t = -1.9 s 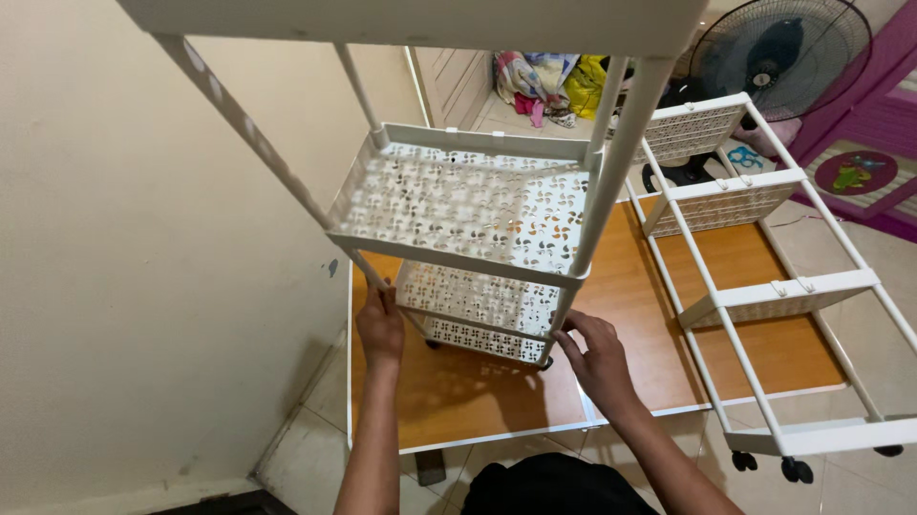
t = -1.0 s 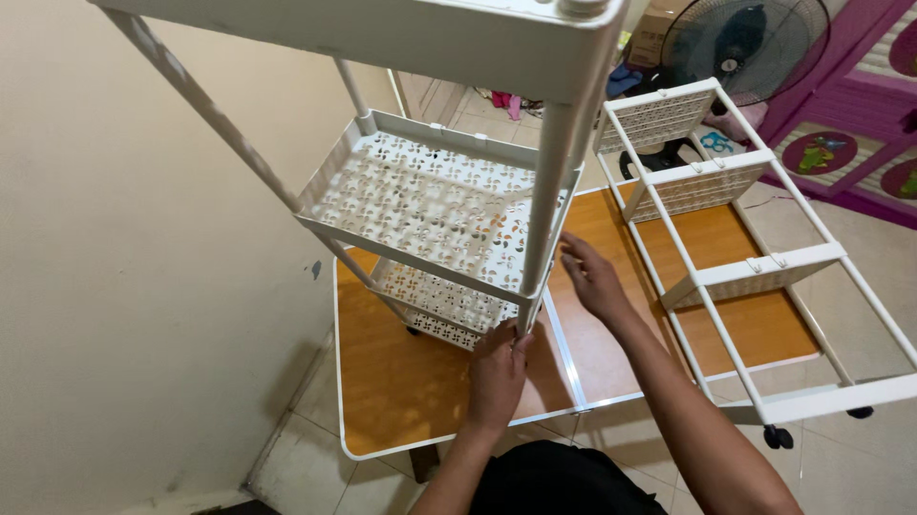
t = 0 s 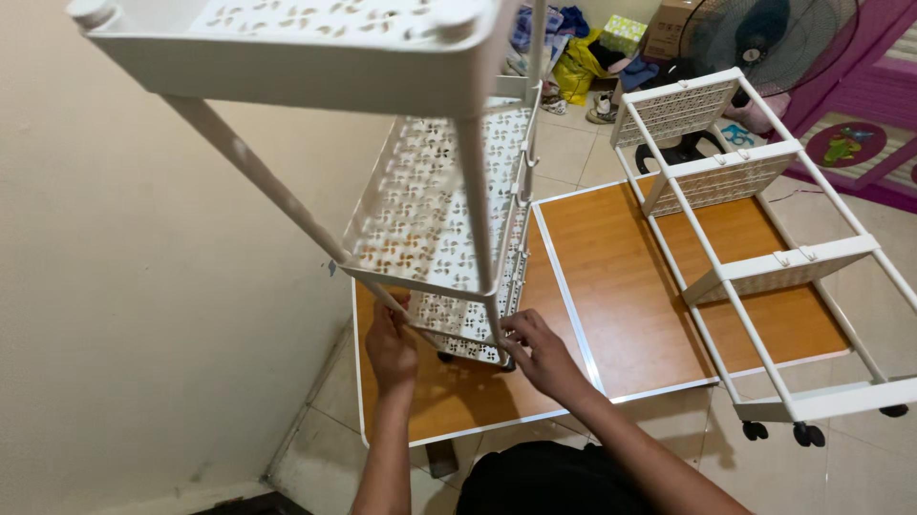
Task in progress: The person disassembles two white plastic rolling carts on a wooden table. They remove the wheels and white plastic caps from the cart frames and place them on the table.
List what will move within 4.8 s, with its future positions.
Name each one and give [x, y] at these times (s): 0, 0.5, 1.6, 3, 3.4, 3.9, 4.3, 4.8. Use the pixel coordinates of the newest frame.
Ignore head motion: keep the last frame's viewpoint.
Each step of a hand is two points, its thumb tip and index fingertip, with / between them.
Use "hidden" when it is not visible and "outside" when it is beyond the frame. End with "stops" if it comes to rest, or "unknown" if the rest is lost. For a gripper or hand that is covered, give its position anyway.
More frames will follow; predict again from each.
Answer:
white plastic rolling cart: [441, 215] [461, 206] [458, 209] [540, 230] [578, 245] [572, 264] [569, 268] [589, 270]
left hand: [399, 307]/[402, 301] [407, 305]/[372, 283] [434, 332]/[435, 321] [491, 315]/[482, 295] [549, 311]/[539, 293] [543, 318]/[531, 306] [543, 318]/[539, 309] [574, 326]/[556, 305]
right hand: [503, 343]/[501, 327] [514, 338]/[507, 315] [567, 266]/[578, 232] [654, 285]/[664, 261] [696, 277]/[698, 253] [676, 282]/[671, 270] [672, 287]/[667, 272] [731, 308]/[731, 292]

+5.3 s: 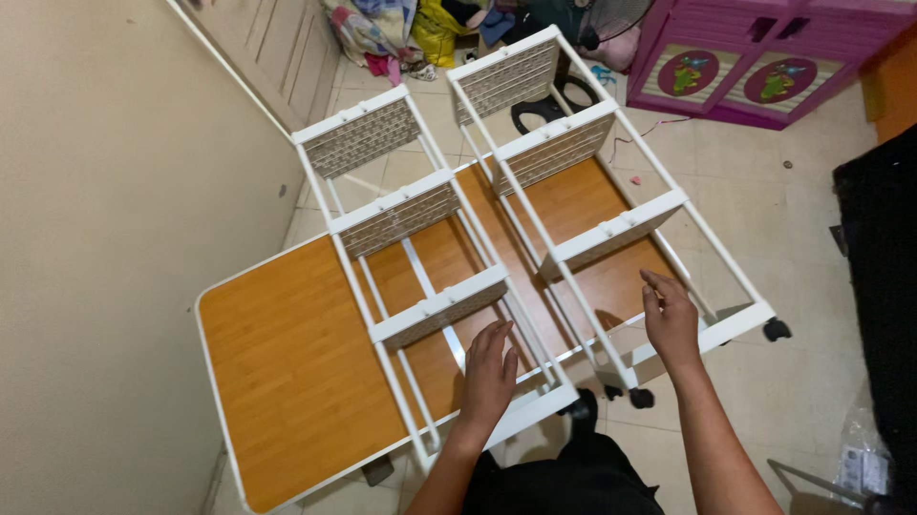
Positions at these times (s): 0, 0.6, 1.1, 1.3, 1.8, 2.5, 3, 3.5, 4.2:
white plastic rolling cart: [587, 200] [572, 205] [568, 195] [572, 194] [569, 200] [574, 202] [618, 181] [618, 173] [633, 175]
left hand: [514, 349]/[508, 324] [612, 331]/[595, 306] [610, 332]/[583, 308] [607, 327]/[578, 303] [648, 275]/[636, 266] [640, 297]/[603, 262] [677, 281]/[633, 248] [680, 279]/[632, 246] [601, 317]/[576, 291]
right hand: [646, 287]/[643, 270] [736, 271]/[735, 250] [737, 268]/[719, 257] [736, 265]/[722, 250] [672, 311]/[664, 286] [707, 279]/[696, 250] [751, 262]/[744, 234] [749, 257]/[739, 227] [724, 280]/[716, 259]

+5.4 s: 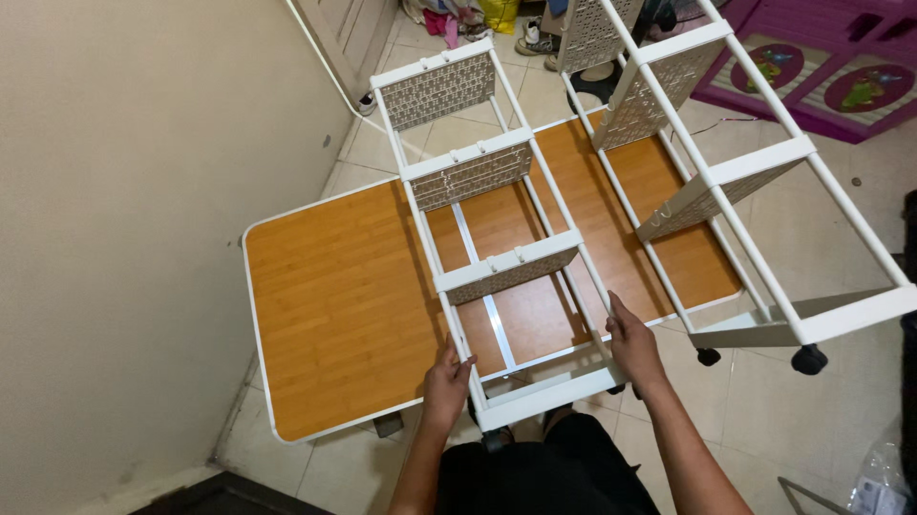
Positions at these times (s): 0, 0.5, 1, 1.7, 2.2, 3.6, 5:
white plastic rolling cart: [490, 229] [523, 213] [517, 213] [515, 211] [522, 200] stops
black caster wheel: [494, 439] [494, 439] [494, 439] [494, 439] [494, 439] [533, 444] [512, 503]
left hand: [468, 363]/[452, 332] [506, 348]/[489, 317] [505, 352]/[487, 323] [514, 397]/[510, 365] [501, 402]/[518, 376] [497, 415]/[524, 380] [515, 492]/[503, 466]
right hand: [610, 322]/[612, 293] [646, 306]/[648, 277] [643, 311]/[643, 284] [612, 382]/[606, 350] [529, 432]/[546, 406] [522, 411]/[531, 408] [524, 482]/[515, 459]

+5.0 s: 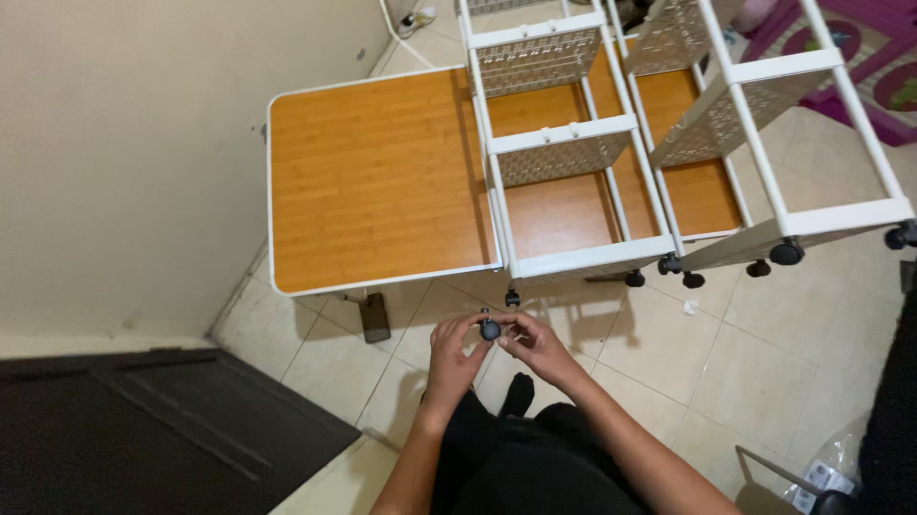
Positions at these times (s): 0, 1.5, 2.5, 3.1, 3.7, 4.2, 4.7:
black caster wheel: [490, 329] [325, 178] [308, 113] [299, 113] stops
left hand: [491, 344]/[485, 318] [315, 182]/[310, 173] [298, 117]/[296, 108] [296, 131]/[288, 117] [335, 205]/[334, 192] [451, 245]/[457, 231] [543, 281]/[554, 258]
right hand: [501, 342]/[496, 324] [335, 187]/[333, 167] [312, 117]/[310, 101] [321, 133]/[323, 109] [346, 192]/[344, 166] [486, 259]/[483, 235] [629, 283]/[633, 269]

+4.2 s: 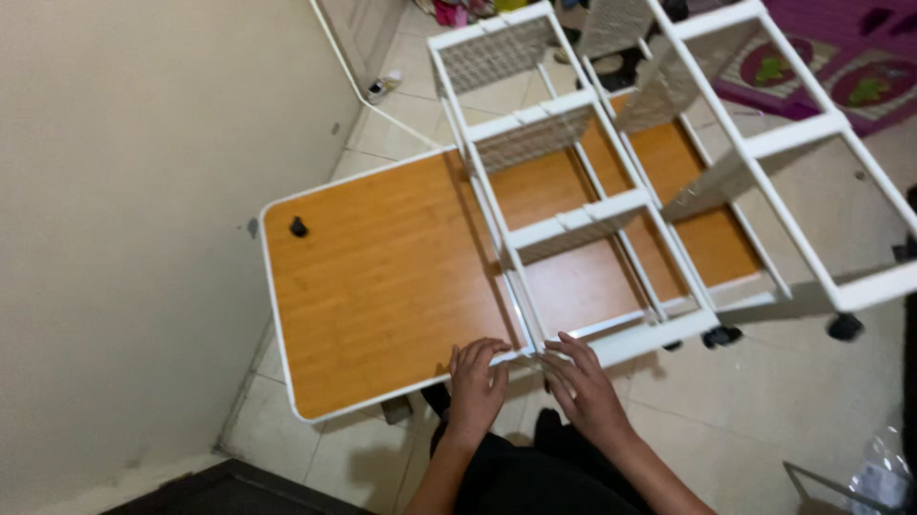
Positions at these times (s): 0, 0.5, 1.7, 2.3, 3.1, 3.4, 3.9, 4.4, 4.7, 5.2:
black caster wheel: [719, 336] [719, 336] [707, 335] [711, 335] [709, 338] [701, 341] [693, 342] [680, 363] [677, 375] [583, 409]
left hand: [503, 364]/[506, 348] [611, 389]/[617, 362] [656, 381]/[661, 333] [656, 385]/[664, 332] [669, 392]/[664, 332] [671, 392]/[664, 332] [667, 392]/[665, 332] [688, 384]/[678, 339] [689, 394]/[682, 368] [583, 425]/[573, 404]
right hand: [548, 379]/[541, 355] [699, 375]/[699, 358] [690, 332]/[699, 334] [699, 329]/[703, 329] [696, 327]/[694, 329] [702, 324]/[686, 333] [697, 320]/[690, 335] [682, 343]/[671, 338] [666, 362]/[666, 359] [594, 423]/[585, 397]

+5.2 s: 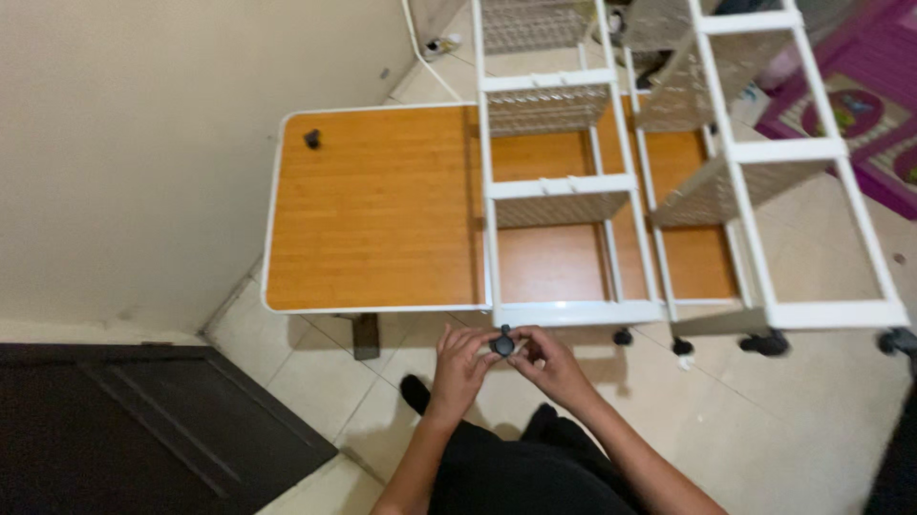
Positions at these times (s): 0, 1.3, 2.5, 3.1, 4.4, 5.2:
black caster wheel: [503, 343] [316, 227] [314, 159] stops
left hand: [498, 356]/[496, 336] [312, 234]/[308, 224] [313, 180]/[312, 162] [301, 198]/[294, 177] [469, 316]/[481, 289] [489, 321]/[493, 298]
right hand: [511, 361]/[511, 337] [333, 238]/[336, 226] [323, 171]/[326, 160] [330, 189]/[332, 176] [494, 312]/[503, 290] [490, 305]/[503, 284]

